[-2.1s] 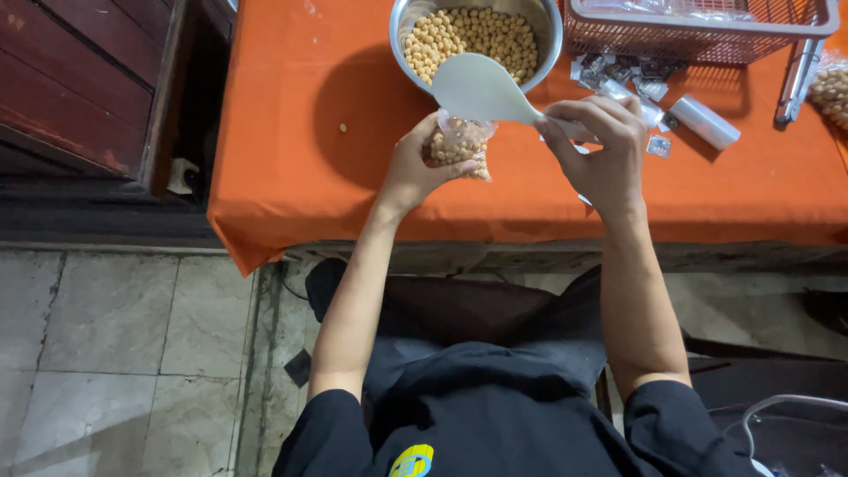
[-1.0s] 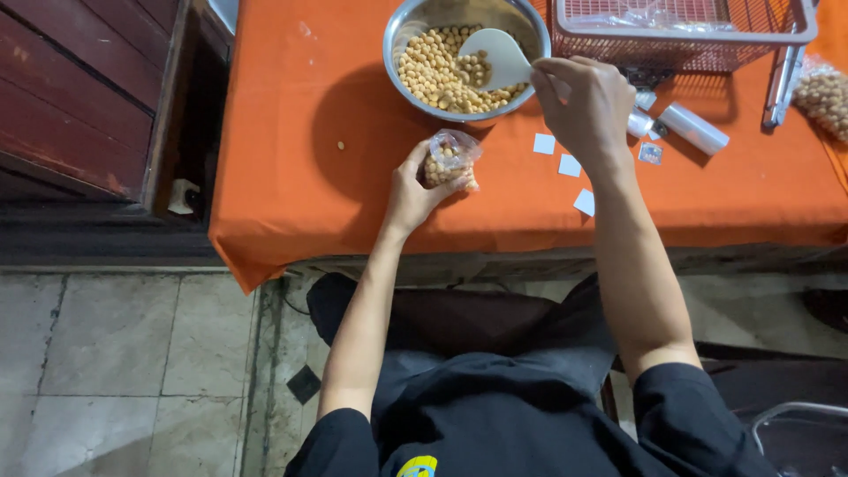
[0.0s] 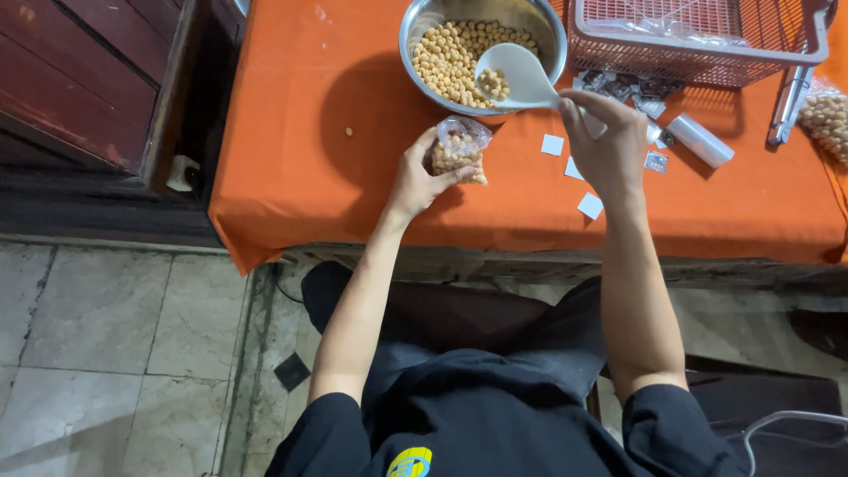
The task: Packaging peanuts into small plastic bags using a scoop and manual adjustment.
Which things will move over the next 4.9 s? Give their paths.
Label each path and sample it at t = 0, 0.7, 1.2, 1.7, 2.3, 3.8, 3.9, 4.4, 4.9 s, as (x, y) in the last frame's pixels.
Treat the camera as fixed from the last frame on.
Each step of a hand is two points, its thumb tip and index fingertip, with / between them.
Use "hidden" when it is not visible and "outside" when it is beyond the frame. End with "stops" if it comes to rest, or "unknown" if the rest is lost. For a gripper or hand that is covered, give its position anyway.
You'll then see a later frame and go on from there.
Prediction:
white plastic scoop: (533, 85) (505, 118) (504, 122) (511, 118) (503, 123) (504, 62) (504, 62) (505, 42) (518, 64)
right hand: (566, 99)/(560, 94) (542, 132)/(540, 128) (541, 138)/(541, 133) (542, 138)/(541, 132) (539, 144)/(537, 137) (444, 144)/(453, 147) (441, 143)/(453, 136) (539, 57)/(529, 46) (551, 78)/(544, 67)

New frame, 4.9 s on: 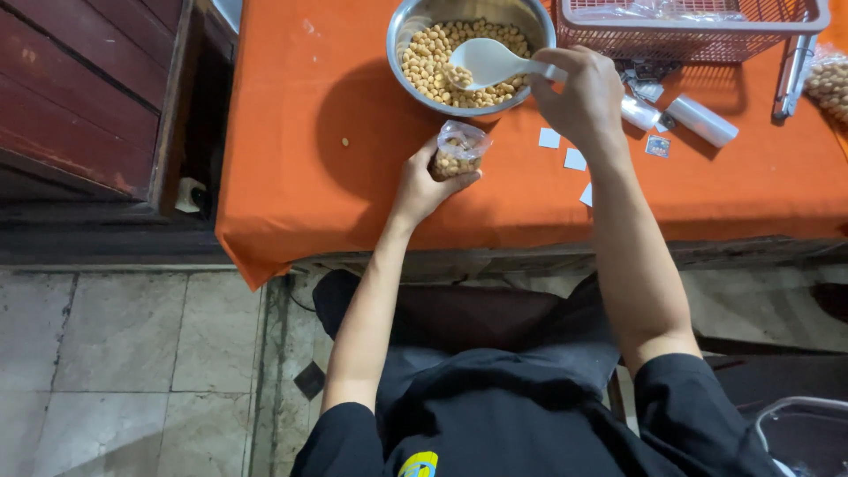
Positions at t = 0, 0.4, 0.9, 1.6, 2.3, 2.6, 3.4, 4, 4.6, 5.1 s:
white plastic scoop: (504, 64) (513, 93) (496, 113) (494, 119) (498, 59) (509, 75) (493, 119) (493, 64) stops
left hand: (478, 174)/(463, 144) (481, 176)/(463, 153) (481, 176)/(456, 135) (479, 180)/(457, 137) (475, 183)/(451, 132) (472, 181)/(451, 133) (476, 184)/(448, 135) (469, 180)/(447, 136) (472, 184)/(444, 136) (473, 181)/(451, 141)
right hand: (539, 74)/(531, 63) (548, 109)/(553, 87) (533, 126)/(536, 110) (533, 133)/(536, 118) (524, 68)/(525, 53) (544, 88)/(544, 71) (539, 130)/(539, 118) (515, 93)/(516, 75) (446, 183)/(463, 155) (454, 183)/(462, 148)

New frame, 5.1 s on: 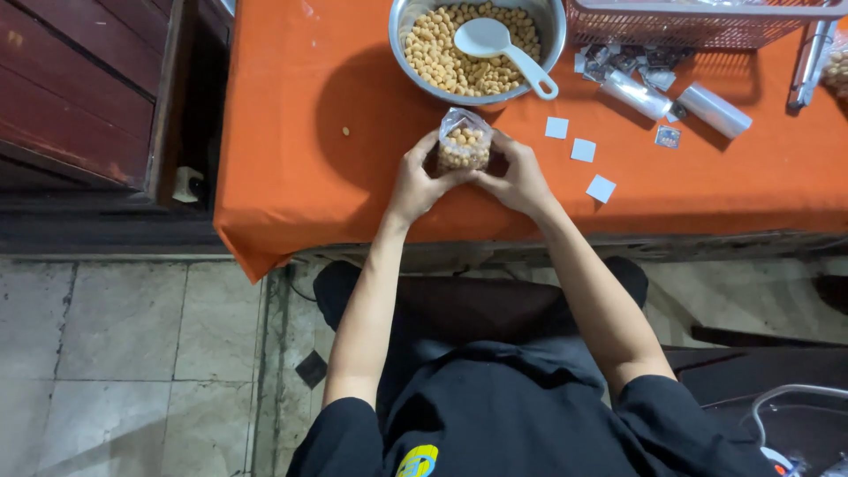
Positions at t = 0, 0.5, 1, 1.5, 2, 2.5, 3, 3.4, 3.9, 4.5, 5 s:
small clear plastic bag of peanuts: (464, 143) (459, 134) (466, 138) (476, 143) (477, 145) (482, 147) (473, 150) stops
left hand: (479, 171)/(457, 130) (476, 142)/(455, 115) (467, 122)/(455, 102) (475, 125)/(459, 101) (463, 112)/(453, 84) (489, 180)/(474, 123) (487, 176)/(475, 144) (486, 176)/(472, 136) (490, 177)/(480, 146) (490, 186)/(483, 138) (471, 151)/(470, 132)
right hand: (460, 174)/(468, 138) (463, 160)/(470, 122) (473, 144)/(484, 113) (494, 124)/(492, 111) (505, 106)/(507, 90) (518, 83)/(512, 76) (461, 120)/(456, 72) (493, 47)/(481, 36) (459, 117)/(456, 113) (495, 105)/(505, 62) (486, 155)/(490, 135)

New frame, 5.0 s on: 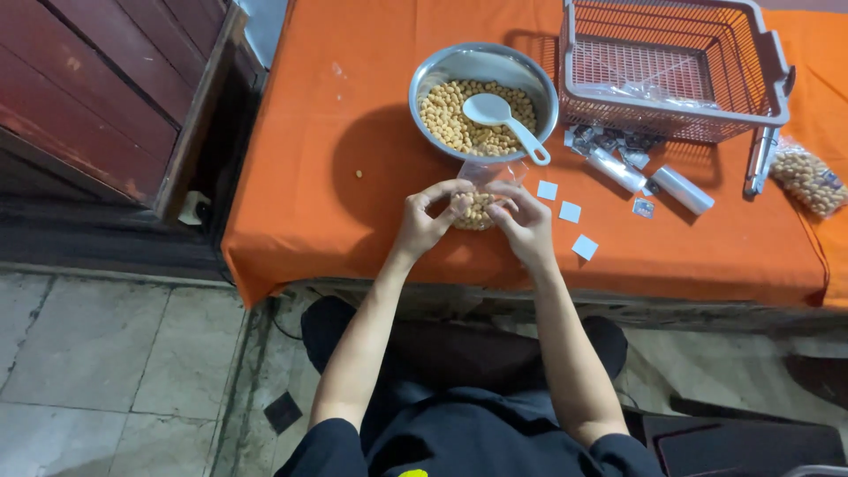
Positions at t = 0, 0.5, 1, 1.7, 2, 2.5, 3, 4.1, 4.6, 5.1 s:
left hand: (473, 200)/(473, 184) (468, 179)/(466, 170) (475, 165)/(468, 160) (462, 153)/(456, 138) (464, 156)/(461, 140) (474, 190)/(479, 178) (476, 197)/(479, 185) (470, 197)/(469, 192) (468, 191)/(470, 177) (458, 183)/(457, 172)
right hand: (486, 205)/(490, 189) (502, 184)/(503, 183) (517, 169)/(516, 172) (517, 188)/(513, 177) (508, 197)/(503, 185) (501, 205)/(507, 174) (516, 198)/(509, 182) (513, 200)/(511, 190) (505, 204)/(514, 173) (514, 193)/(507, 178)

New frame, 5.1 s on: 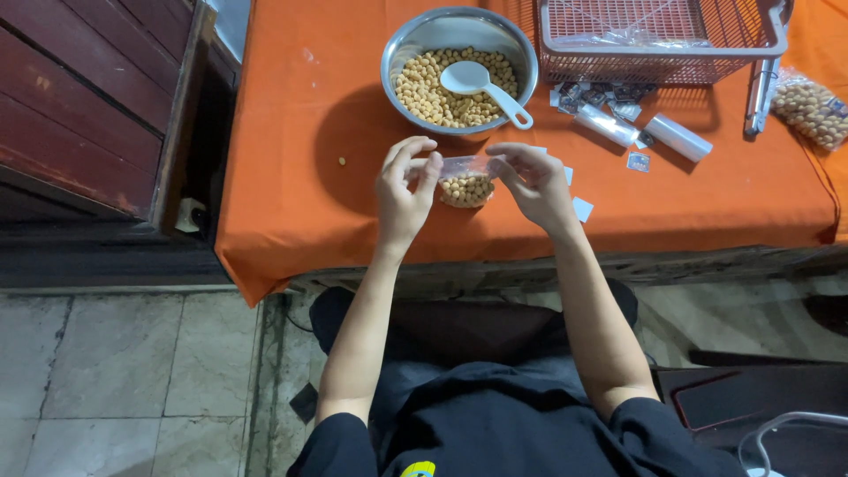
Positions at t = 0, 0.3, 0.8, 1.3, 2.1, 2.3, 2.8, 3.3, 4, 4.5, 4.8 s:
left hand: (436, 157)/(435, 146) (440, 162)/(442, 146) (457, 180)/(451, 164) (451, 173)/(450, 178) (462, 179)/(464, 157) (460, 181)/(459, 144) (474, 189)/(459, 154) (473, 184)/(470, 174) (455, 157)/(459, 171) (454, 171)/(433, 155) (457, 179)/(456, 161)
right hand: (495, 161)/(486, 146) (491, 167)/(485, 141) (480, 178)/(477, 169) (485, 181)/(482, 166) (494, 176)/(489, 149) (481, 188)/(502, 124) (468, 196)/(477, 185) (478, 178)/(476, 172) (480, 182)/(501, 136) (480, 181)/(478, 157) (482, 185)/(481, 156)

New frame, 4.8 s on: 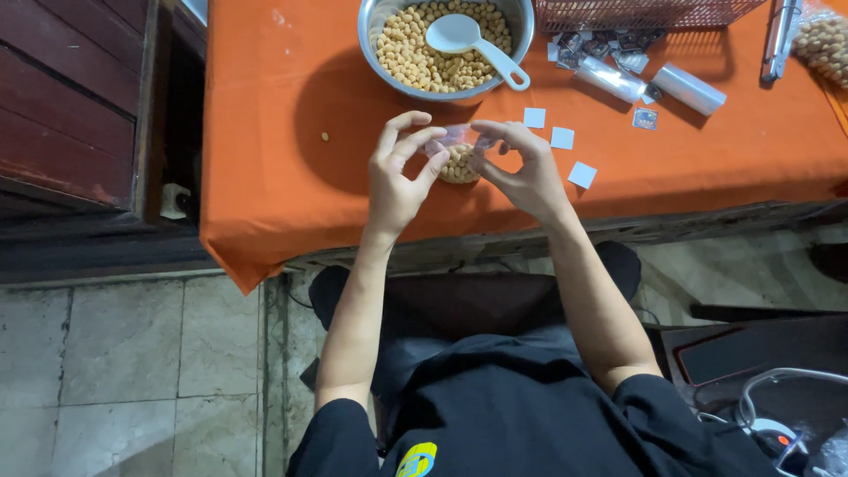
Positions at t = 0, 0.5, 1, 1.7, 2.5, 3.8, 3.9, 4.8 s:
left hand: (446, 151)/(444, 132) (447, 152)/(444, 146) (446, 147)/(446, 140) (443, 145)/(438, 123) (437, 141)/(436, 132) (430, 141)/(432, 135) (430, 143)/(431, 137) (438, 152)/(439, 152)
right hand: (474, 157)/(471, 125) (483, 147)/(476, 139) (483, 152)/(481, 140) (483, 152)/(492, 107) (479, 156)/(478, 133) (491, 149)/(482, 133) (492, 150)/(479, 134) (485, 154)/(488, 149)

